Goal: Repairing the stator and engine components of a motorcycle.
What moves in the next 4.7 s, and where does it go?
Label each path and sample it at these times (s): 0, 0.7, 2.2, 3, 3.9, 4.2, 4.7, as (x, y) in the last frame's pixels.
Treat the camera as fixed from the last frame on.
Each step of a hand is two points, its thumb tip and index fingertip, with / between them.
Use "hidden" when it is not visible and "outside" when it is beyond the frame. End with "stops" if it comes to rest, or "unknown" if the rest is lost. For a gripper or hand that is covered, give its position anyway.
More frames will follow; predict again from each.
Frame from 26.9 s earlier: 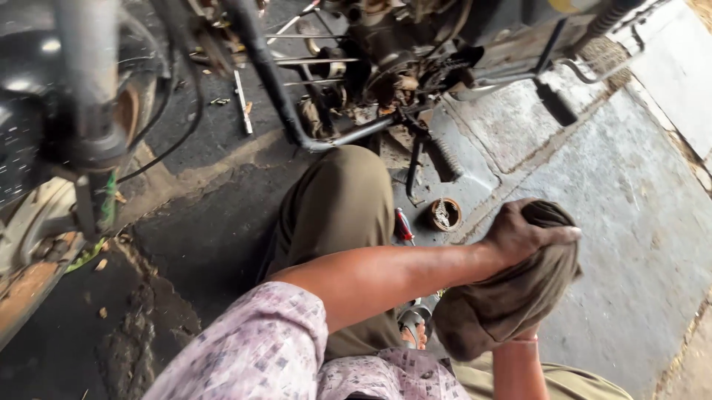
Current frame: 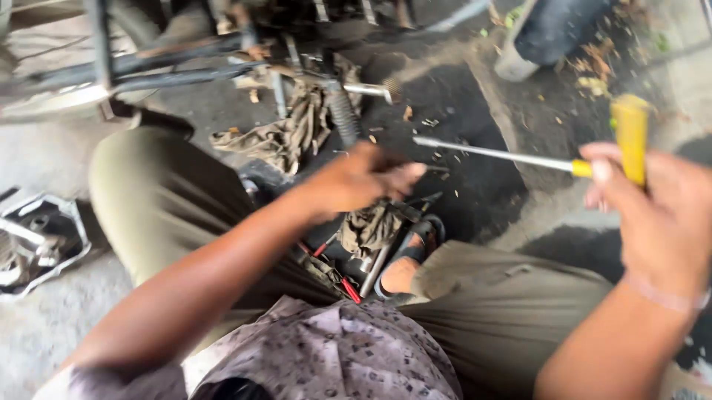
yellow T-handle socket wrench: (573, 167) (356, 147) (354, 139) (359, 128) (362, 143) stops
left hand: (425, 170)/(419, 178) (334, 70)/(324, 35) (336, 68)/(343, 81) (345, 79)/(345, 93) (343, 78)/(343, 90) (343, 75)/(344, 88) (344, 72)/(345, 85)
right hand: (579, 169)/(573, 161) (361, 161)/(350, 146) (348, 152)/(352, 128) (360, 157)/(370, 121) (367, 172)/(374, 161) (363, 171)/(376, 159) (370, 171)/(365, 164)

